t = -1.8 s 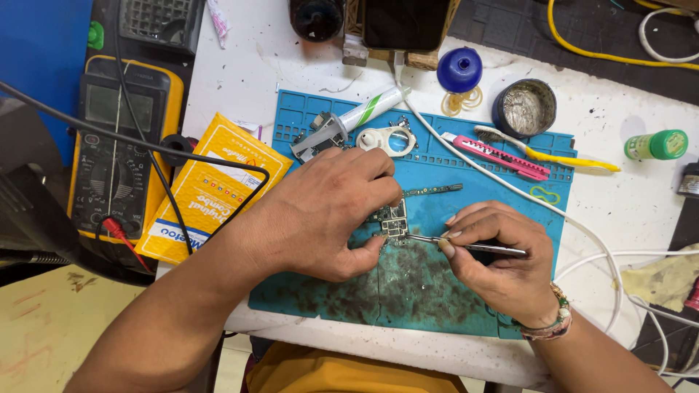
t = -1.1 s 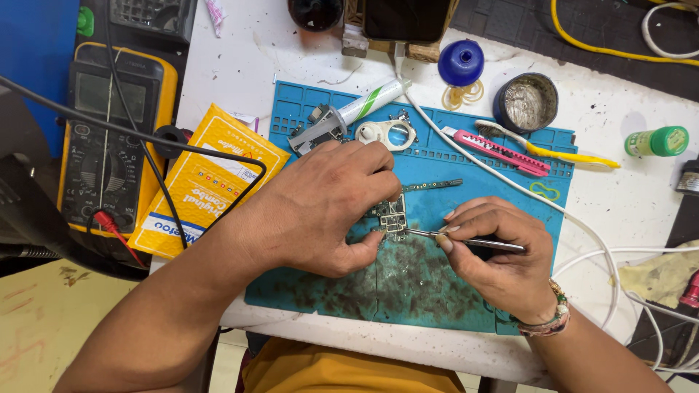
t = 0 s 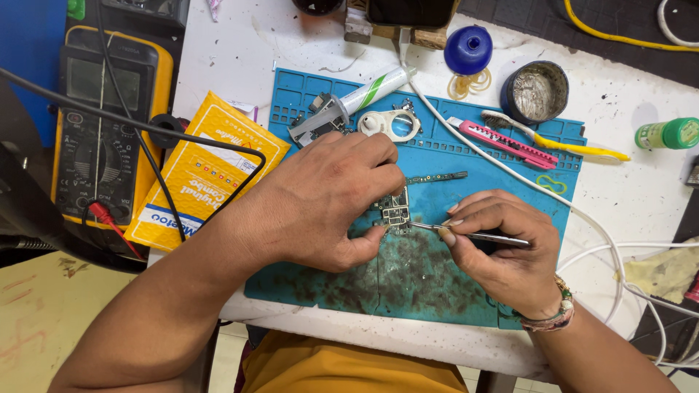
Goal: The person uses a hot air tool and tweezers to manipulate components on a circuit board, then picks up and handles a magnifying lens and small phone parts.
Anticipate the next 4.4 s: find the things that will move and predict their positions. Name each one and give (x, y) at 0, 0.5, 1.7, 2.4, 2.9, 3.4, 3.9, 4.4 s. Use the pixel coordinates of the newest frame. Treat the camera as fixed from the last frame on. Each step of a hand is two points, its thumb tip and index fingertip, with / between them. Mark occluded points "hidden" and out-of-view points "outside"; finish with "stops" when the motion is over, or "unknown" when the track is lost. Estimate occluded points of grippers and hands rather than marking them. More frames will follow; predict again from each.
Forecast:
curved metal tweezers: (472, 234) (473, 234) (474, 236) (474, 236) (474, 234) (473, 230) (483, 221) (493, 211)
phone circuit board with long narrow arm: (394, 209) (395, 208) (396, 210) (395, 209) (394, 207) (395, 205) (398, 214) (415, 238)
left hand: (375, 233)/(389, 191) (375, 232)/(389, 191) (374, 232)/(388, 192) (375, 233)/(387, 191) (375, 234)/(388, 191) (376, 233)/(388, 190) (387, 247)/(404, 177) (361, 296)/(335, 253)
right hand: (449, 236)/(456, 228) (449, 236)/(457, 228) (450, 238)/(460, 232) (449, 235)/(460, 231) (450, 234)/(460, 228) (450, 232)/(459, 224) (462, 221)/(473, 211) (476, 212)/(484, 201)

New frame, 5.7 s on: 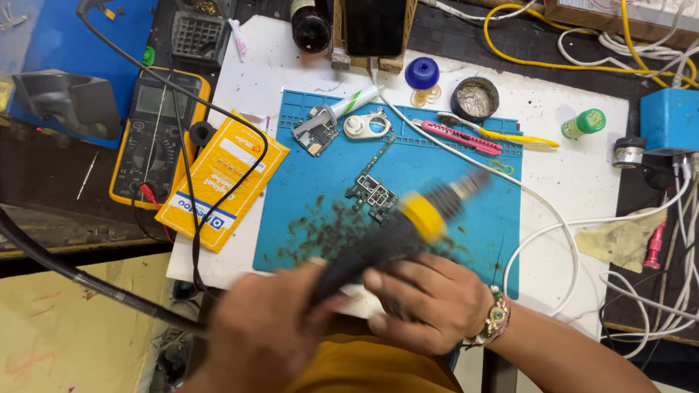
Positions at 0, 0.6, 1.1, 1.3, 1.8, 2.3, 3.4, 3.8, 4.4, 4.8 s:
curved metal tweezers: hidden (410, 264) (531, 233) (469, 165) (353, 77) hidden (485, 209) (482, 208) (452, 206) (440, 211)
black and yellow hot air gun: (402, 231) (436, 223) (289, 173) (208, 200) (56, 276) (184, 225) (241, 260) (243, 258) (275, 177) (315, 140)
white syringe with green stripe: (339, 110) (339, 110) (339, 110) (339, 110) (332, 117) (401, 149) stops
left hand: (330, 298)/(310, 260) (394, 314)/(368, 245) (173, 242)/(210, 199) (127, 242)/(165, 193) (23, 275)/(63, 219) (69, 297)/(97, 236) (100, 348)/(127, 288) (108, 351)/(139, 291) (164, 185)/(193, 180) (327, 89)/(321, 110)
right hand: (382, 303)/(376, 299) (401, 278)/(387, 267) (510, 209)/(507, 182) (444, 183)/(438, 167) (360, 126)/(359, 110) (526, 160)/(506, 151) (467, 208)/(469, 199) (465, 207)/(467, 197) (437, 208)/(437, 201) (420, 214)/(422, 205)

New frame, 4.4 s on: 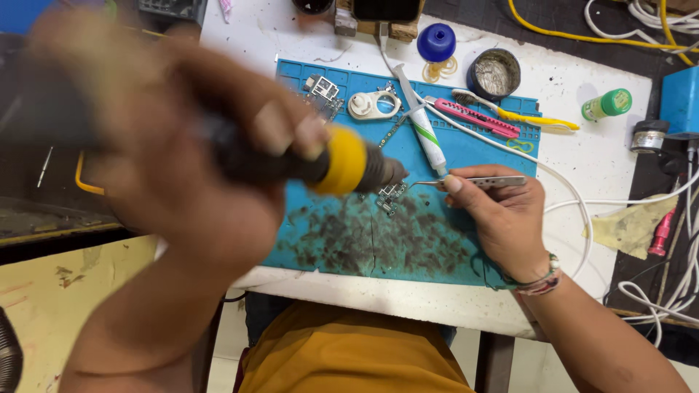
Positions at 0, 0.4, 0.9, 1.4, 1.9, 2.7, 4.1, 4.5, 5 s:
curved metal tweezers: (470, 182) (456, 188) (456, 186) (455, 187) (455, 188) (463, 186) stops
black and yellow hot air gun: (306, 155) (342, 107) (333, 108) (330, 113) (331, 111) (330, 113) (338, 120) stops
left hand: (162, 165)/(195, 157) (363, 41)/(348, 70) (359, 58)/(339, 83) (367, 67)/(342, 87) (367, 67)/(342, 87) (372, 72)/(348, 93) (382, 90)/(353, 107) (383, 94)/(351, 111) (383, 96)/(350, 108)
right hand: (454, 184)/(452, 176) (435, 191)/(436, 181) (435, 189)/(436, 178) (434, 191)/(436, 179) (435, 191)/(437, 180) (447, 187)/(450, 177) stops

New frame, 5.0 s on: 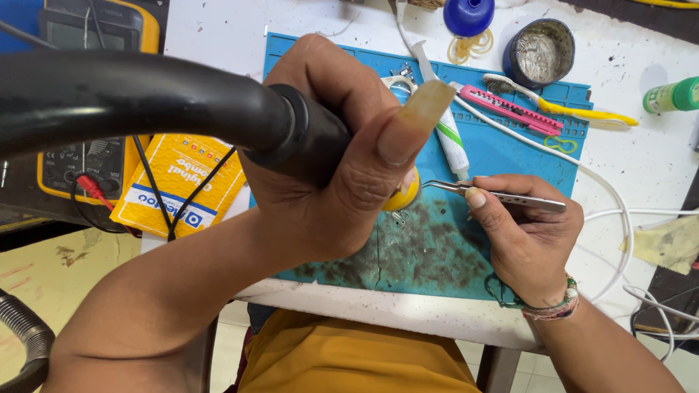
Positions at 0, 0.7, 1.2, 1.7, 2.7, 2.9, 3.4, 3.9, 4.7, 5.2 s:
black and yellow hot air gun: (344, 156) (347, 158) (348, 162) (347, 159) (350, 161) (344, 156) (349, 166) outside outside outside
left hand: (412, 126)/(362, 133) (421, 129)/(370, 136) (417, 136)/(371, 137) (417, 132)/(371, 138) (418, 145)/(375, 141) (413, 132)/(368, 136) (421, 146)/(378, 143) outside outside/(3, 191) (344, 259)/(356, 212)

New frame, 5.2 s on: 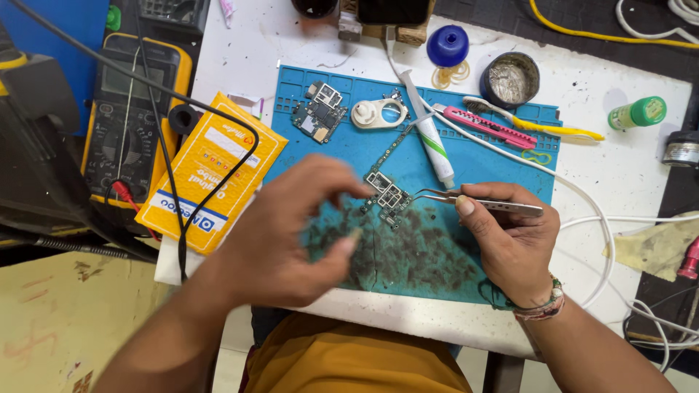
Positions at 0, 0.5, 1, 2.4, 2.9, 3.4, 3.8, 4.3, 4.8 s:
curved metal tweezers: (478, 203) (494, 199) (496, 205) (493, 218) (475, 217) (481, 217) (485, 209) (490, 205) (451, 223)
small white magnifying lens: (379, 114) (379, 114) (379, 114) (379, 114) (379, 114) (379, 114) (367, 110) (391, 207) (393, 212)
left hand: (339, 239)/(348, 196) (364, 217)/(369, 172) (364, 215)/(358, 182) (366, 217)/(361, 186) (366, 218)/(358, 188) (368, 220)/(360, 185) (367, 129)/(364, 74) (381, 209)/(384, 182) (383, 214)/(376, 195)
right hand: (464, 204)/(467, 189) (481, 195)/(481, 189) (490, 201)/(487, 198) (480, 221)/(483, 204) (461, 224)/(463, 203) (471, 223)/(473, 203) (475, 216)/(478, 197) (479, 215)/(473, 194) (438, 247)/(434, 214)

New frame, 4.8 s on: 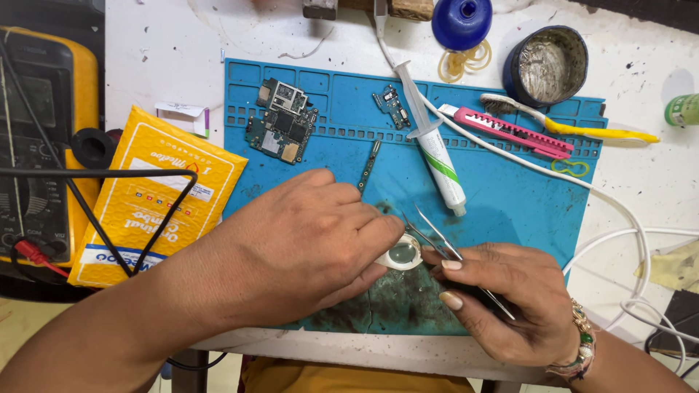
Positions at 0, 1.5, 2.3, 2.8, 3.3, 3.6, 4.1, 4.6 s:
right hand: (447, 291)/(445, 263) (447, 296)/(447, 260) (444, 308)/(444, 265) stops

